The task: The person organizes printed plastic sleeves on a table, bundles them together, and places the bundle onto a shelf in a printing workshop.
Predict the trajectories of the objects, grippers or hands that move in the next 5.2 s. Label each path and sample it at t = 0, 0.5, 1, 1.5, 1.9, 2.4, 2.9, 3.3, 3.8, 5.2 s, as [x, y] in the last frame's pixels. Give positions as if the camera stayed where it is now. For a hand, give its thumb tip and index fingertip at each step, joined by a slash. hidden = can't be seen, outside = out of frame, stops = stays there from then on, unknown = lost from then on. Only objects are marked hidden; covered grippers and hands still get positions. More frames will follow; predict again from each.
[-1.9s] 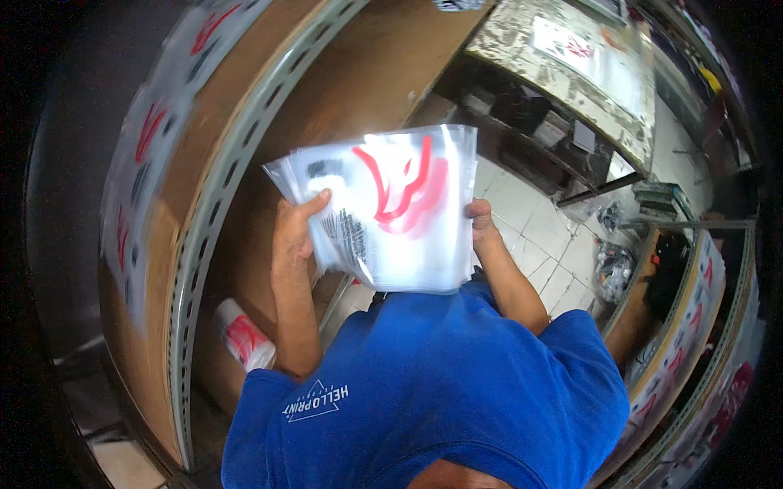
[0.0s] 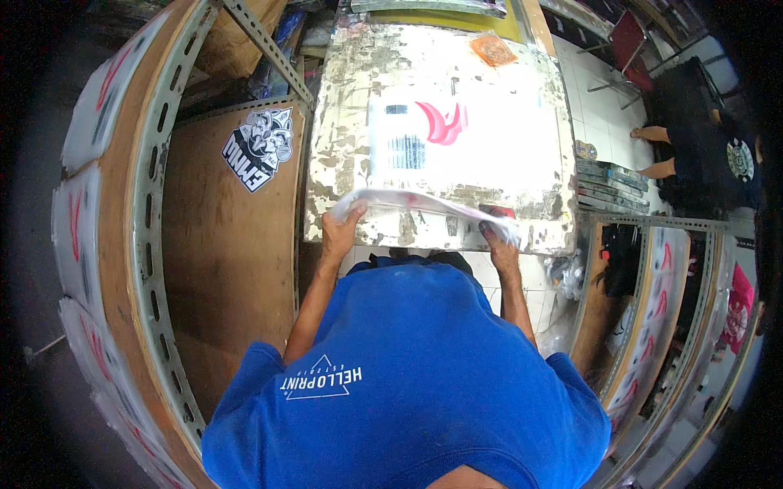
bundle of printed plastic sleeves: [422, 203] [437, 135] [436, 140] [435, 135] [424, 134] [433, 137] [435, 139] [438, 141] [436, 136] [441, 133]
left hand: [362, 206]/[360, 201] [382, 140]/[379, 136] [384, 145]/[375, 134] [420, 167]/[423, 137] [410, 145]/[417, 136] [432, 133]/[414, 138] [429, 139]/[401, 131] [428, 139]/[398, 130] [431, 135]/[403, 129] [430, 122]/[429, 132]
right hand: [482, 225]/[488, 210] [486, 125]/[501, 112] [485, 129]/[502, 115] [484, 129]/[499, 112] [436, 119]/[458, 112] [461, 147]/[458, 134] [469, 150]/[474, 128] [479, 141]/[480, 123] [451, 140]/[467, 121] [473, 141]/[501, 105]

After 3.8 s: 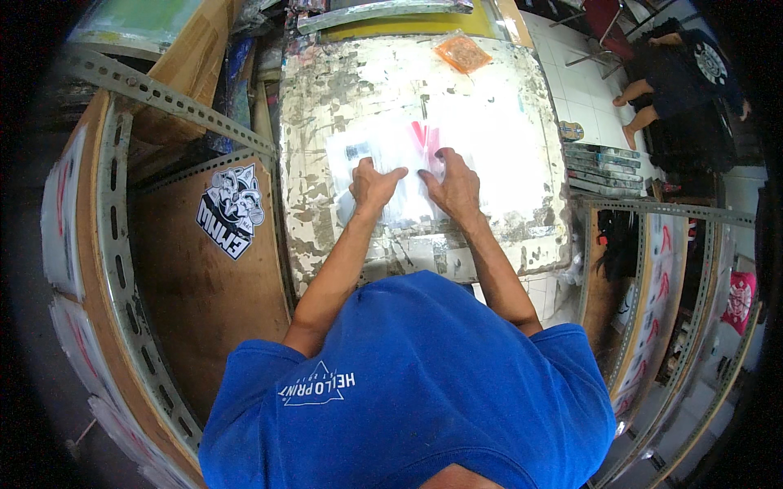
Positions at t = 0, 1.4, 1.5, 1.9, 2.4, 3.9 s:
left hand: [406, 170]/[377, 164] [403, 159]/[404, 164] [410, 169]/[407, 168] [413, 193]/[409, 173] [385, 163]/[372, 123] [427, 214]/[387, 167]
right hand: [428, 174]/[443, 150] [452, 172]/[477, 128] [468, 167]/[487, 125] [431, 179]/[433, 157] [422, 224]/[425, 163] [454, 158]/[443, 125]

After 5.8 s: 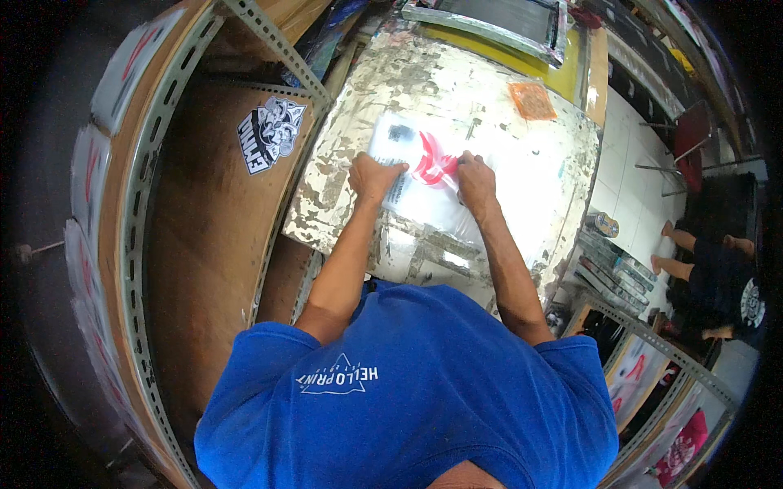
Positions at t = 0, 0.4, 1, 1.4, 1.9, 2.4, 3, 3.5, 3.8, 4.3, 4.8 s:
bundle of printed plastic sleeves: [428, 174] [435, 177] [441, 178] [444, 180] [443, 181] [441, 181] [441, 178] [443, 179] [442, 178] [450, 181] [461, 186]
left hand: [406, 168]/[373, 165] [417, 171]/[391, 166] [424, 171]/[405, 156] [439, 176]/[411, 151] [446, 174]/[414, 147] [426, 137]/[417, 148] [409, 128]/[436, 148] [422, 131]/[447, 151] [410, 130]/[436, 148] [426, 143]/[438, 154] [438, 156]/[429, 144]
right hand: [465, 179]/[463, 176] [464, 178]/[461, 174] [464, 181]/[461, 175] [464, 181]/[461, 176] [463, 183]/[460, 177] [464, 184]/[462, 178] [467, 184]/[463, 176] [466, 183]/[463, 174] [468, 185]/[463, 174] [467, 188]/[464, 171] [481, 180]/[484, 159]

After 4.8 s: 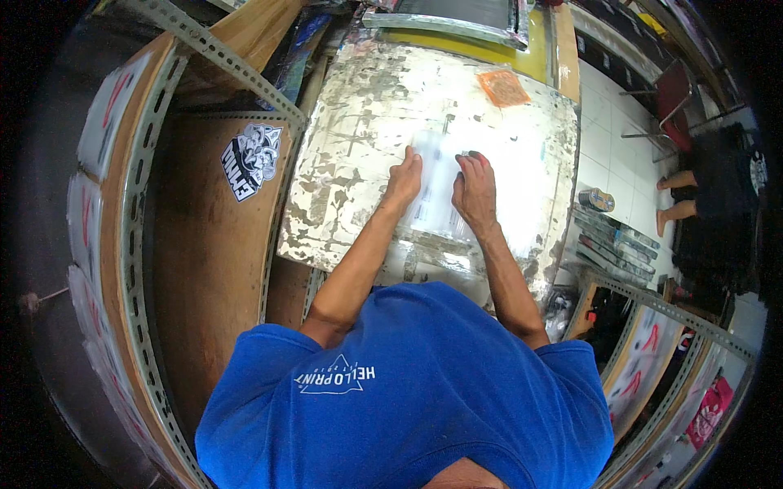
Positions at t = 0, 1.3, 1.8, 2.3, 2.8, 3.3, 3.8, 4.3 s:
bundle of printed plastic sleeves: [443, 186] [470, 191] [474, 190] [472, 175] [466, 166] [463, 165] [472, 158] [472, 155]
left hand: [416, 159]/[406, 149] [417, 171]/[407, 159] [440, 180]/[429, 175] [436, 172]/[434, 160] [430, 193]/[424, 163] [438, 211]/[440, 173] [421, 166]/[426, 142] [426, 155]/[432, 145]
right hand: [461, 176]/[460, 155] [505, 193]/[528, 193] [482, 195]/[515, 183] [473, 194]/[508, 157] [450, 210]/[487, 175] [428, 205]/[496, 180] [435, 191]/[505, 185] [427, 183]/[502, 183]

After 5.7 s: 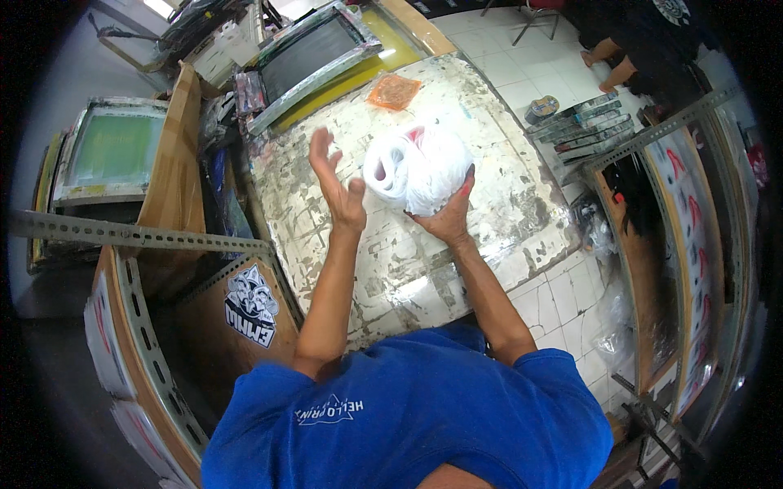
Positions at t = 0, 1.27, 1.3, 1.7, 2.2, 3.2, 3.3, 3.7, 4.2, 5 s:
bundle of printed plastic sleeves: [418, 167] [417, 168] [418, 167] [416, 166] [410, 164] [395, 163] [394, 163] [400, 166] [390, 178] [376, 172]
left hand: [362, 171]/[327, 126] [452, 210]/[372, 172] [454, 208]/[373, 170] [446, 201]/[374, 173] [448, 203]/[376, 177] [429, 183]/[369, 184] [427, 183]/[368, 185] [432, 184]/[373, 185] [435, 185]/[386, 183] [413, 177]/[365, 190]
right hand: [405, 209]/[470, 159] [425, 202]/[453, 177] [428, 201]/[454, 179] [430, 219]/[460, 178] [431, 219]/[451, 177] [437, 224]/[432, 185] [445, 216]/[435, 183] [437, 192]/[435, 177] [437, 199]/[433, 185] [441, 199]/[420, 171]

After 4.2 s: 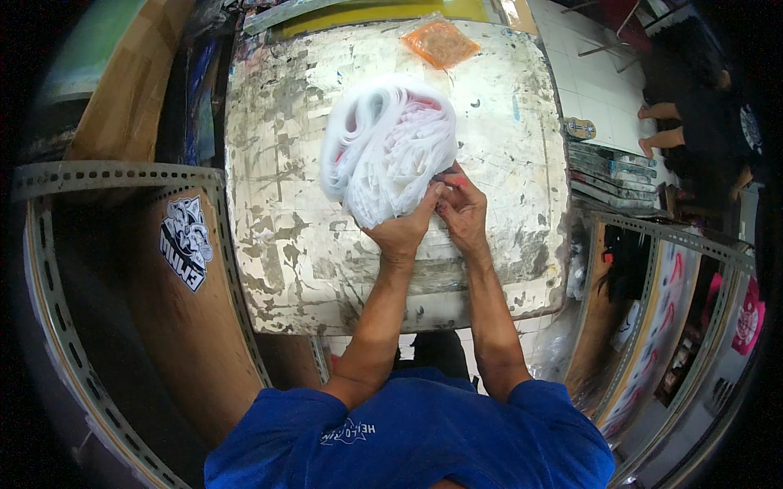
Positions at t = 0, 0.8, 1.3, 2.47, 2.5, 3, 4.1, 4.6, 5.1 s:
bundle of printed plastic sleeves: [388, 149] [372, 135] [384, 151] [394, 193] [394, 194] [397, 197] [401, 204] [406, 206] [446, 162]
left hand: [442, 184]/[380, 155] [418, 160]/[349, 156] [411, 193]/[371, 160] [426, 210]/[376, 170] [425, 211]/[375, 170] [426, 212]/[361, 168] [434, 215]/[377, 168] [434, 218]/[397, 173] [435, 211]/[397, 165]
right hand: [435, 198]/[437, 177] [441, 199]/[429, 154] [407, 215]/[434, 127] [416, 226]/[362, 162] [415, 228]/[358, 168] [401, 229]/[376, 196] [400, 242]/[382, 196] [413, 233]/[376, 197] [435, 28]/[423, 12]

